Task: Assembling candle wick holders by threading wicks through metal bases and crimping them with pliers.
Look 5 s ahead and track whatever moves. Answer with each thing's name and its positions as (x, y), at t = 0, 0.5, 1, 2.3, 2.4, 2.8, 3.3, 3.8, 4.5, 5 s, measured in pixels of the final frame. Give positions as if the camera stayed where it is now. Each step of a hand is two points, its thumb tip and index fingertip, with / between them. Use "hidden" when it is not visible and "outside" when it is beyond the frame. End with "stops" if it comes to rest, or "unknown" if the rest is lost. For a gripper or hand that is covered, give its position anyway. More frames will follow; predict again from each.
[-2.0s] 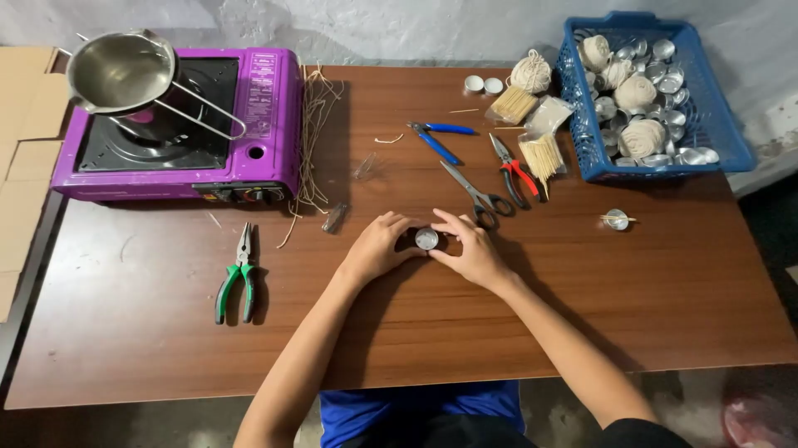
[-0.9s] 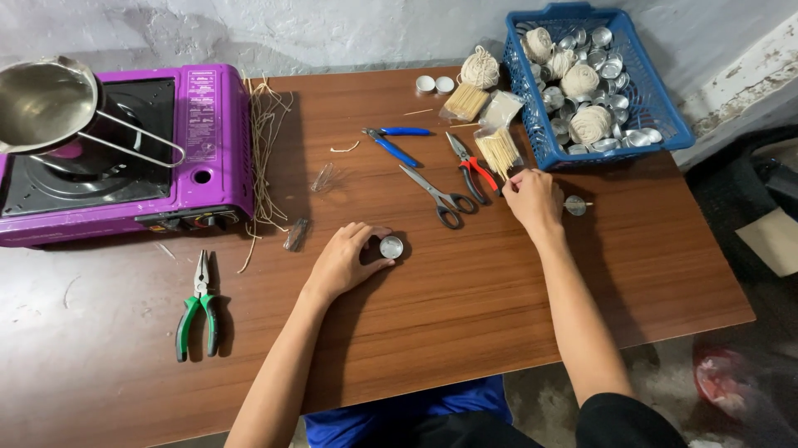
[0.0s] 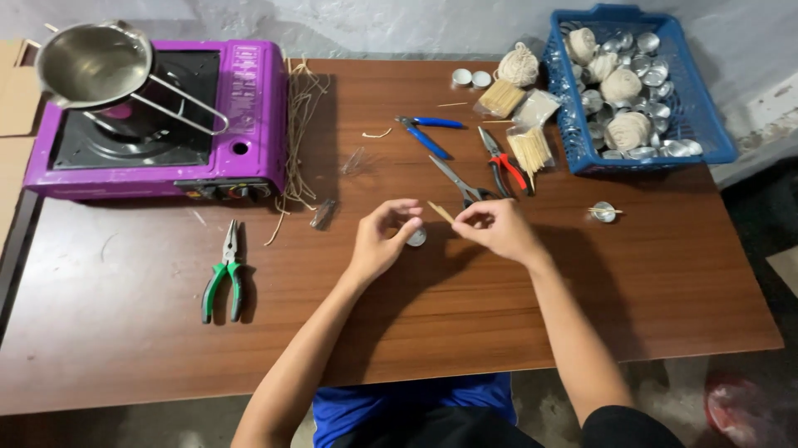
pair of wooden toothpicks: (443, 214) (422, 227) (424, 225) (416, 213) (414, 214) (413, 217) stops
bent thin metal wire: (354, 161) (354, 161) (354, 161) (354, 161) (354, 161) (354, 161) (353, 156) (401, 165) (393, 173) (395, 174)
left hand: (421, 221)/(416, 202) (420, 222)/(413, 208) (421, 220)/(412, 202) (400, 218)/(400, 213) (398, 219)/(398, 214) (372, 191)/(368, 188) (357, 150)/(353, 151) (402, 166)/(396, 157) (385, 170)/(375, 161) (389, 171)/(381, 153)
right hand: (456, 229)/(453, 222) (438, 237)/(433, 233) (431, 231)/(427, 226) (427, 216)/(424, 215) (427, 215)/(424, 213) (426, 215)/(424, 210) (432, 211)/(430, 205) (406, 181)/(410, 166) (405, 171)/(399, 165) (407, 172)/(404, 158)

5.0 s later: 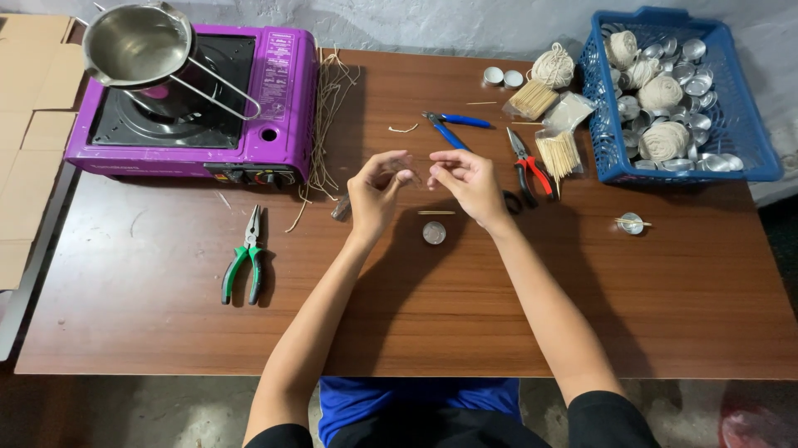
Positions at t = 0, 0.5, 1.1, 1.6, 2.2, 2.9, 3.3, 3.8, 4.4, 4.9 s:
bent thin metal wire: (420, 171) (417, 168) (406, 169) (397, 166) (399, 168) (409, 171) (410, 173) (418, 164) (403, 164) (393, 164)
blue-handled wire cutters: (450, 126) (450, 126) (450, 126) (451, 125) (453, 198) (440, 203) (440, 203) (436, 208) (439, 206) (471, 207)
left hand: (415, 168)/(408, 149) (403, 161)/(390, 143) (401, 163)/(391, 151) (389, 160)/(377, 149) (393, 164)/(385, 151) (401, 168)/(394, 153) (404, 167)/(396, 152) (403, 166)/(394, 149) (398, 164)/(386, 150) (381, 158)/(370, 143)
right hand: (432, 170)/(430, 155) (433, 169)/(434, 157) (483, 180)/(488, 160) (446, 142)/(466, 113) (448, 204)/(449, 212) (437, 210)/(442, 223) (438, 209)/(445, 227) (434, 216)/(446, 234) (438, 214)/(450, 237) (466, 219)/(477, 212)

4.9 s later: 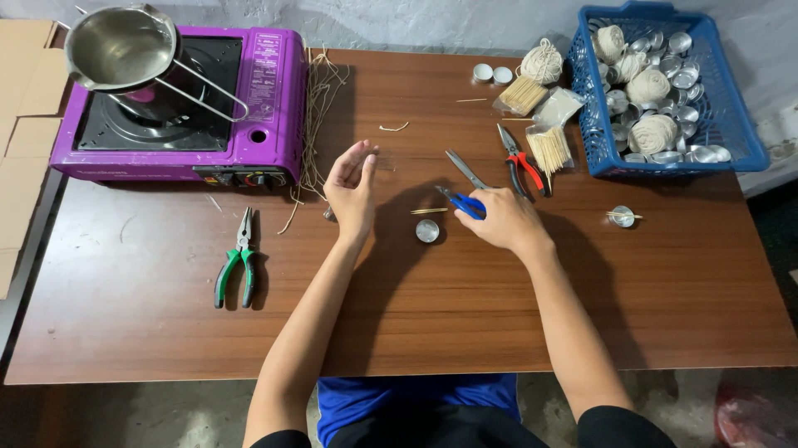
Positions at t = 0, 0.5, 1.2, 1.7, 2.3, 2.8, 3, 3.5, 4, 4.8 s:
bent thin metal wire: (384, 162) (384, 161) (390, 162) (399, 167) (402, 170) (400, 176) (401, 177) (402, 178) (406, 180) (366, 142)
blue-handled wire cutters: (464, 203) (463, 140) (457, 130) stops
left hand: (373, 157)/(361, 142) (371, 157)/(357, 139) (382, 160)/(368, 143) (398, 173)/(390, 150) (400, 173)/(395, 158) (395, 177)/(391, 170) (394, 179)/(393, 178) (385, 175)/(389, 178) (400, 182)/(402, 185) (374, 174)/(359, 156)
right hand: (459, 215)/(470, 208) (454, 156)/(475, 139) (399, 178)/(394, 148) (405, 175)/(400, 165) (412, 175)/(411, 172) (410, 185)/(411, 186) (409, 187)/(412, 187) (409, 196)/(410, 191) (413, 188)/(408, 177) (380, 145)/(378, 140)

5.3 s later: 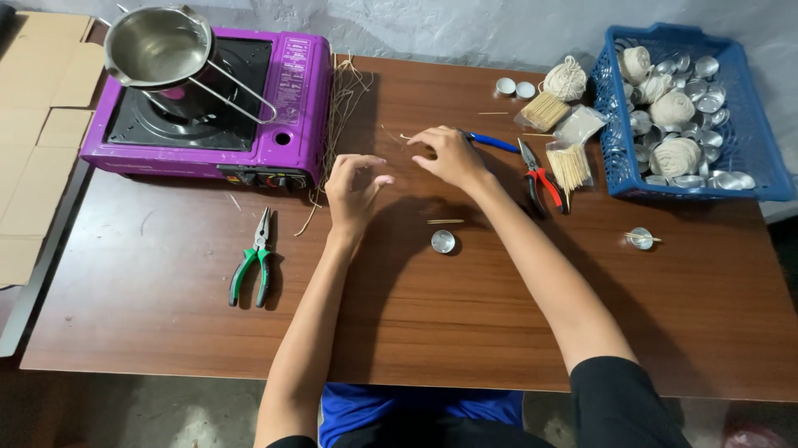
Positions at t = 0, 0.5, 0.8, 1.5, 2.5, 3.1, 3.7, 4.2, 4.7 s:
black-handled scissors: hidden hidden hidden (501, 200) (507, 203) (485, 211) stops
short white wick string: (405, 137) (411, 138) (425, 151) (437, 179) (443, 162) (456, 183) (467, 187) (468, 186) (451, 182)
left hand: (394, 177)/(379, 163) (396, 176)/(382, 169) (399, 172)/(387, 169) (424, 190)/(424, 178) (433, 165)/(432, 155) (462, 186)/(450, 168) (460, 191)/(445, 168) (461, 191)/(444, 169) (455, 185)/(438, 167)
right hand: (415, 159)/(410, 145) (424, 144)/(425, 137) (437, 152)/(442, 150) (499, 204)/(503, 193) (505, 222)/(500, 207) (472, 229)/(472, 226) (470, 239)/(471, 233) (468, 238)/(473, 237) (473, 238)/(477, 239)

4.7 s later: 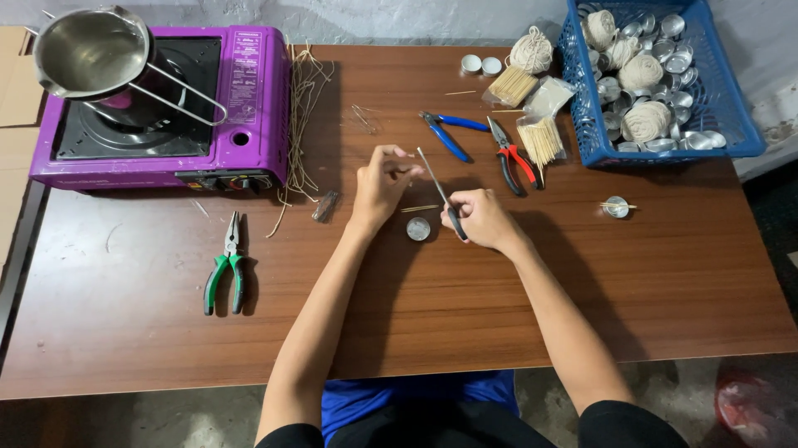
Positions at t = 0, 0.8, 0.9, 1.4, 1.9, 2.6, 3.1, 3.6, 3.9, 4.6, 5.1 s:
pair of wooden toothpicks: (420, 208) (420, 208) (420, 208) (420, 208) (418, 209) (425, 207) (431, 190) (434, 195) (433, 200) (432, 195) (432, 191)
black-handled scissors: (445, 202) (482, 190) (480, 189) (474, 185) stops
short white wick string: (413, 169) (390, 154) stops
left hand: (421, 171)/(402, 154) (378, 161)/(373, 143) (375, 160)/(371, 145) (390, 190)/(386, 180) (397, 193)/(386, 187) (406, 193)/(395, 191) (419, 190)/(417, 186) (429, 194)/(430, 190) (430, 200)/(431, 194) stops
right hand: (444, 224)/(448, 224) (493, 213)/(490, 194) (491, 215)/(488, 194) (488, 205)/(485, 188) (429, 209)/(430, 204) (440, 213)/(447, 211) (441, 201)/(439, 201) (440, 203)/(438, 199) (436, 204)/(434, 197) (437, 197)/(434, 192) (440, 196)/(435, 187)

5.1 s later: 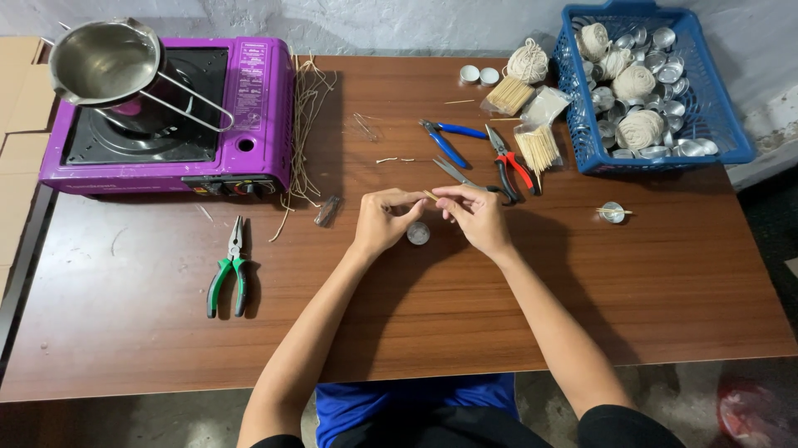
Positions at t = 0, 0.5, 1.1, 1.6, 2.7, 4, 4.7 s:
left hand: (427, 204)/(430, 194) (426, 204)/(431, 192) (425, 205)/(425, 196) (427, 206)/(428, 194) (431, 202)/(426, 199) (432, 203)/(428, 201) (414, 206)/(410, 211)

